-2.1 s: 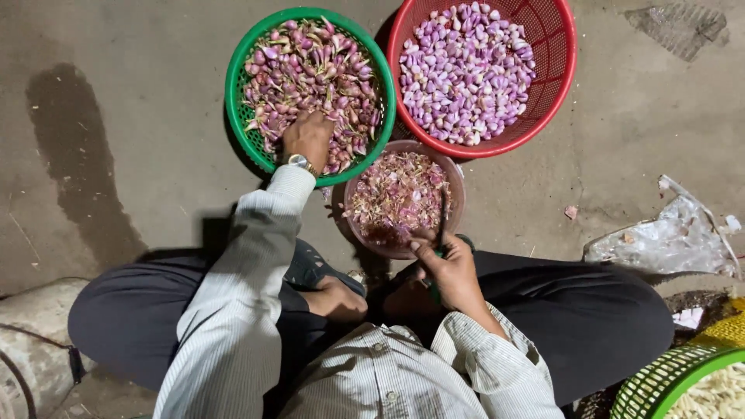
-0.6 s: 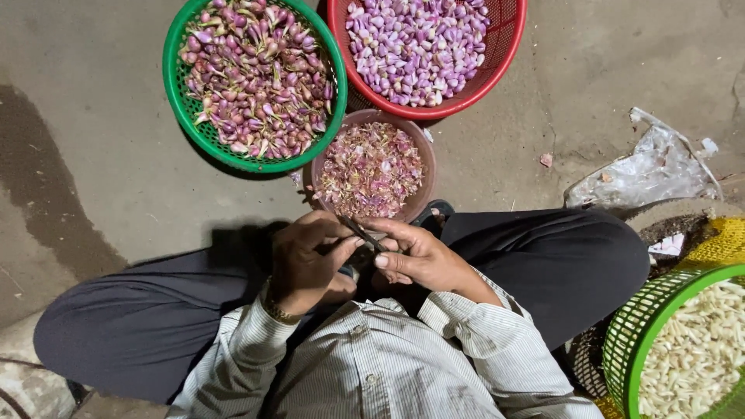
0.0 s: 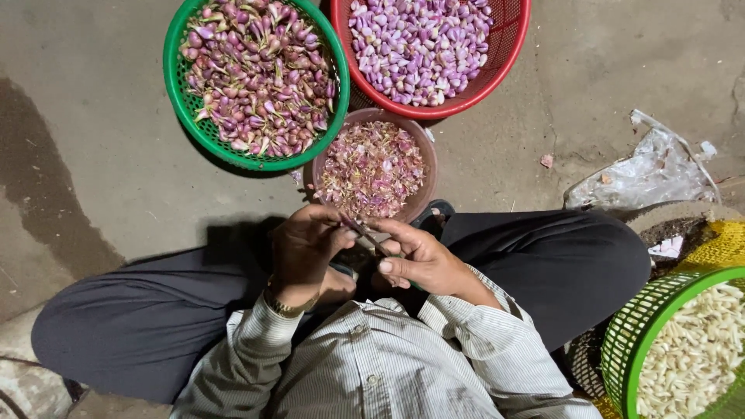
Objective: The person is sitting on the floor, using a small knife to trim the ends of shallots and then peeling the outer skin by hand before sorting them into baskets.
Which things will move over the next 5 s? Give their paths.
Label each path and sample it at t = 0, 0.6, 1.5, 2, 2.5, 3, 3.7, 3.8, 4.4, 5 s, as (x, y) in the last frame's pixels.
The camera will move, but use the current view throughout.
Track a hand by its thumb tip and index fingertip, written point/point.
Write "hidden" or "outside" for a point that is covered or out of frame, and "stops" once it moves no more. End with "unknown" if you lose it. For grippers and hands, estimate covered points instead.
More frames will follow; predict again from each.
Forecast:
small green-handled knife: (383, 251) (391, 247) (383, 248) (383, 248) (384, 247) (385, 245) (387, 246) (389, 245) (387, 242) (390, 237)
small purple shallot: (347, 225) (362, 230) (357, 226) (354, 221) (355, 224) (356, 221) (358, 222) (360, 220) (360, 220) (356, 215)
left hand: (352, 229)/(341, 219) (372, 236)/(362, 221) (362, 237)/(351, 220) (364, 233)/(352, 219) (366, 229)/(349, 219) (364, 230)/(348, 219) (358, 226)/(350, 217) (358, 223)/(353, 214) stops
right hand: (383, 266)/(367, 221) (384, 242)/(372, 213) (382, 261)/(364, 218) (382, 264)/(366, 216) (383, 261)/(365, 216) (387, 258)/(368, 216) (388, 255)/(370, 214) (389, 252)/(372, 213) (387, 251)/(370, 215) (386, 241)/(372, 204)

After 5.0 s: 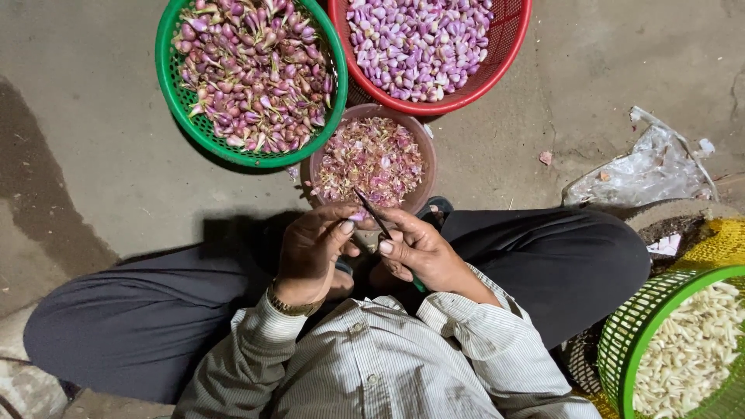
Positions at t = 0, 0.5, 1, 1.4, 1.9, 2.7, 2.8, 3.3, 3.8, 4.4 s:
small green-handled knife: (389, 239) (406, 225) (404, 229) (403, 237) (392, 235) (382, 246) stops
small purple shallot: (355, 216) (355, 201) hidden hidden hidden hidden hidden hidden hidden hidden
small purple shallot: hidden hidden hidden hidden (355, 198) (350, 224) (351, 227) (348, 216) (363, 228) (353, 220)
left hand: (353, 222)/(353, 212) (351, 201)/(351, 193) (278, 105)/(285, 99) (299, 109)/(294, 106) (355, 210)/(352, 187) (360, 239)/(348, 225) (363, 238)/(350, 231) (354, 225)/(344, 210) (371, 232)/(364, 226) (354, 226)/(349, 216)
right hand: (385, 243)/(371, 206) (397, 216)/(395, 179) (394, 222)/(396, 180) (387, 227)/(386, 190) (393, 235)/(381, 192) (384, 259)/(367, 214) (383, 254)/(365, 215) (385, 262)/(370, 216) (382, 243)/(367, 214) (385, 261)/(366, 218)

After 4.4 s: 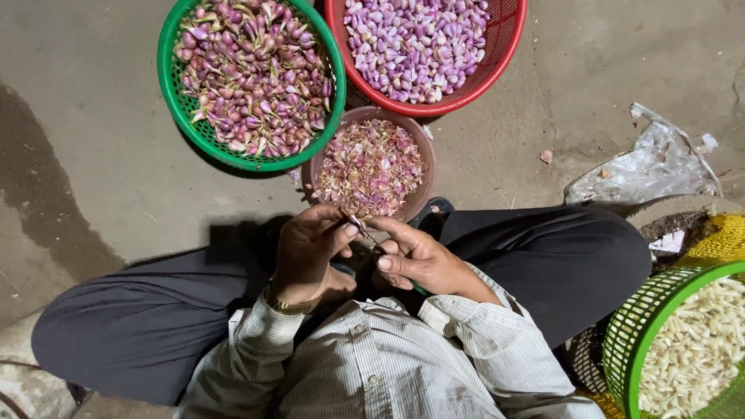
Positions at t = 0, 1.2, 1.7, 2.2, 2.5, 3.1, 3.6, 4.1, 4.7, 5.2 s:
small green-handled knife: (383, 250) (383, 250) (390, 241) (395, 233) (402, 224) (410, 222) (402, 240) (390, 237) (378, 254) (380, 251)
small purple shallot: (353, 221) (353, 225) (353, 220) (349, 218) (354, 206) hidden hidden hidden hidden hidden
small purple shallot: hidden hidden hidden hidden hidden hidden hidden (334, 184) (344, 226) (357, 235)
left hand: (353, 227)/(348, 218) (357, 232)/(343, 224) (351, 224)/(350, 211) (347, 225)/(346, 214) (349, 209)/(348, 200) (290, 121)/(291, 118) (289, 132)/(286, 107) (334, 190)/(329, 177) (346, 236)/(340, 219) (361, 241)/(351, 233)
right hand: (384, 262)/(365, 219) (385, 262)/(365, 222) (389, 249)/(376, 211) (391, 237)/(382, 200) (396, 222)/(396, 184) (394, 223)/(388, 204) (391, 229)/(383, 194) (390, 230)/(375, 194) (380, 265)/(364, 222) (379, 254)/(364, 222)

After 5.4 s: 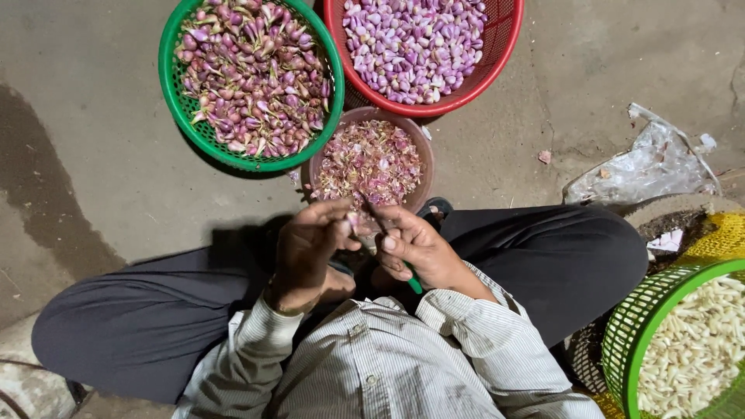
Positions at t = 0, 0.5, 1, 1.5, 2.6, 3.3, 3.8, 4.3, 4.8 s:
small green-handled knife: (390, 242) (382, 246) (391, 234) (382, 248) (386, 241) (385, 242) (390, 234) (397, 227) (385, 246)
small purple shallot: (353, 219) (349, 224) (349, 217) (349, 220) (353, 214) (354, 216) (347, 215) (338, 212) (352, 219)
left hand: (347, 222)/(350, 202) (358, 231)/(346, 221) (343, 218)/(347, 210) (351, 225)/(341, 215) (355, 222)/(350, 206) (355, 225)/(348, 210) (343, 218)/(344, 204) (334, 217)/(335, 203) (358, 225)/(345, 213)
right hand: (387, 240)/(372, 203) (382, 257)/(367, 216) (389, 238)/(375, 204) (382, 258)/(363, 217) (384, 248)/(368, 210) (384, 250)/(371, 210) (388, 240)/(378, 203) (393, 229)/(387, 193) (382, 253)/(367, 213)

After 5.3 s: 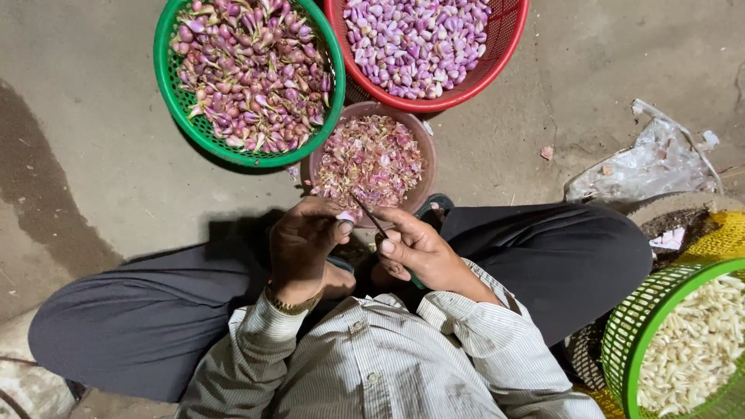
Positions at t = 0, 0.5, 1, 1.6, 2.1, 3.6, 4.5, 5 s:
small green-handled knife: (387, 240) (384, 241) (397, 226) (397, 238) (395, 248) (391, 229) (376, 252) (379, 251)
small purple shallot: hidden hidden hidden hidden hidden (368, 232) (346, 232) (355, 234)
small purple shallot: hidden hidden hidden hidden hidden (347, 232) (329, 239) (330, 240)
left hand: (349, 224)/(334, 214) (354, 227)/(341, 217) (351, 210)/(344, 200) (286, 134)/(288, 128) (258, 119)/(255, 107) (369, 238)/(371, 222) (350, 242)/(339, 238) (361, 239)/(348, 232)
right hand: (386, 245)/(371, 207) (384, 248)/(368, 212) (389, 219)/(386, 175) (386, 228)/(382, 189) (380, 234)/(371, 195) (385, 233)/(382, 191) (379, 264)/(359, 222) (379, 260)/(362, 222)

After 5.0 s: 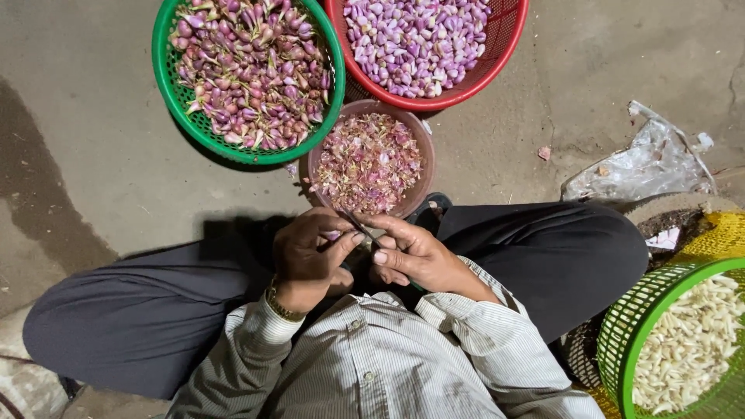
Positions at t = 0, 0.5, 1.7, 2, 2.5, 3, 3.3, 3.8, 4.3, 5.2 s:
small green-handled knife: (380, 246) (386, 241) (390, 234) (383, 244) (391, 237) (382, 246) (387, 239) (401, 223) (388, 228) (386, 234)
small purple shallot: (355, 229) (353, 225) (352, 223) (349, 221) (349, 218) (351, 220) (355, 220) (406, 95) hidden hidden
small purple shallot: (331, 235) hidden hidden hidden hidden hidden hidden hidden (348, 205) (347, 213)
left hand: (362, 234)/(349, 227) (348, 222)/(346, 214) (347, 221)/(345, 214) (351, 226)/(342, 217) (351, 225)/(350, 209) (357, 228)/(344, 211) (350, 225)/(347, 209) (407, 98)/(403, 92) (347, 213)/(343, 196) (352, 221)/(343, 205)
right hand: (380, 255)/(362, 217) (384, 246)/(369, 213) (388, 236)/(376, 205) (384, 252)/(368, 216) (390, 239)/(377, 200) (382, 255)/(363, 215) (387, 248)/(372, 209) (396, 205)/(383, 200) (387, 224)/(375, 190) (383, 241)/(376, 184)

